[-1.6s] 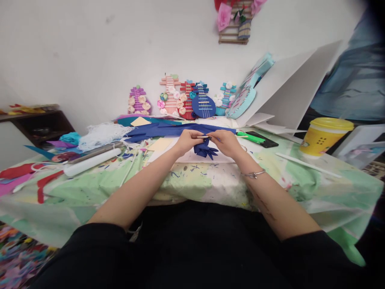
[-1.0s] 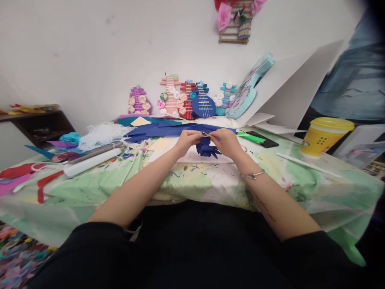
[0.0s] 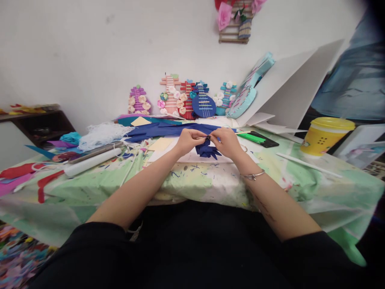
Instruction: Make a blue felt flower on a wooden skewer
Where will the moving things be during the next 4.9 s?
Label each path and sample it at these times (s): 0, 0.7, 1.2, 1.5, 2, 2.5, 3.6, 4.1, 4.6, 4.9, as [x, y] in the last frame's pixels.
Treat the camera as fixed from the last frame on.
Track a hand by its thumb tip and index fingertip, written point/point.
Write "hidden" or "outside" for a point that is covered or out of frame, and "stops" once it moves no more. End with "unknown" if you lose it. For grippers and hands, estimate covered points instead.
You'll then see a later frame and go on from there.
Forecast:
wooden skewer: [210, 135] [210, 136] [210, 136] [211, 137] [213, 137] [214, 136] [215, 136] [219, 135] [221, 132] [221, 131]

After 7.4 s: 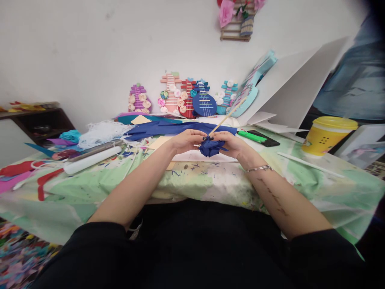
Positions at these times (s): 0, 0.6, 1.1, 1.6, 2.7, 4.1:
wooden skewer: [227, 116] [228, 116] [229, 120] [232, 123] [238, 128] [239, 128]

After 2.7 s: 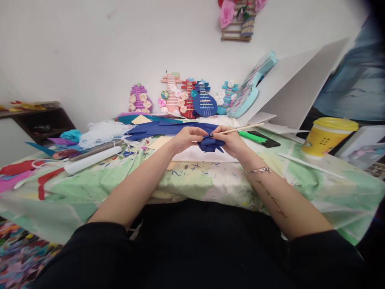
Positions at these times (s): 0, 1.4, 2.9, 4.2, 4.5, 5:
blue felt flower: [210, 144] [210, 143] [210, 141] [211, 139] [210, 135] [211, 135]
left hand: [206, 140]/[207, 136] [205, 139]/[208, 133] [207, 132]/[205, 129] [204, 131]/[205, 129] [202, 128]/[203, 126] [202, 128]/[204, 127]

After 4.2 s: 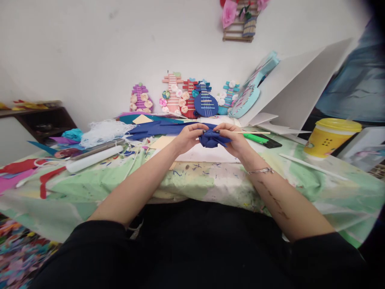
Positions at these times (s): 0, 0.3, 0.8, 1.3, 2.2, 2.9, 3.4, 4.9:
wooden skewer: [243, 132] [242, 133] [241, 133] [244, 132] [237, 125] [235, 125] [231, 125] [227, 125]
left hand: [206, 131]/[207, 129] [204, 128]/[205, 126] [203, 128]/[206, 127] [206, 133]/[204, 130] [204, 135]/[204, 133] [203, 139]/[207, 135] [202, 142]/[209, 139] [201, 141]/[202, 141]
right hand: [217, 132]/[216, 131] [216, 130]/[216, 129] [216, 130]/[215, 129] [217, 133]/[216, 130] [216, 130]/[218, 129] [214, 133]/[216, 131] [212, 135]/[214, 132] [225, 122]/[226, 122]

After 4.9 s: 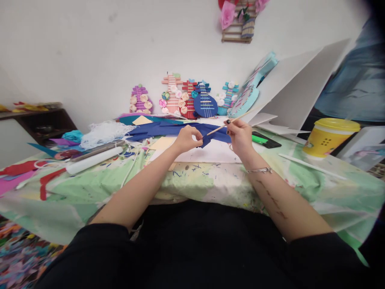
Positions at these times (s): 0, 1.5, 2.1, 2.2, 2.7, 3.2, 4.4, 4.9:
wooden skewer: [226, 125] [221, 142] [219, 143] [219, 142] stops
left hand: [201, 142]/[202, 141] [203, 137]/[202, 137] [209, 143]/[204, 138] [209, 144]/[205, 137] [210, 146]/[200, 140] [210, 146]/[206, 140] [211, 141]/[205, 132] [213, 142]/[206, 134]
right hand: [225, 122]/[226, 123] [210, 138]/[213, 137] [210, 137]/[213, 136] [210, 137]/[214, 136] [212, 137]/[217, 135] [210, 143]/[211, 137] [210, 138]/[212, 132] [211, 138]/[212, 133]

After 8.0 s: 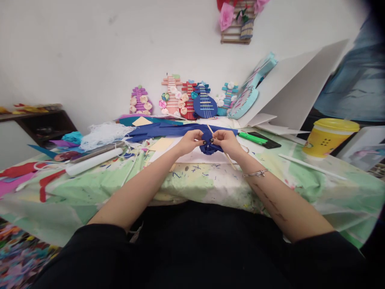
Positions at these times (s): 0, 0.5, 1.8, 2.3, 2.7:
wooden skewer: [220, 145] [219, 147] [208, 137] [209, 136] [212, 136]
right hand: [208, 141]/[212, 139] [208, 142]/[210, 141] [216, 138]/[210, 138] [215, 137]/[210, 139] [213, 136]/[213, 141]

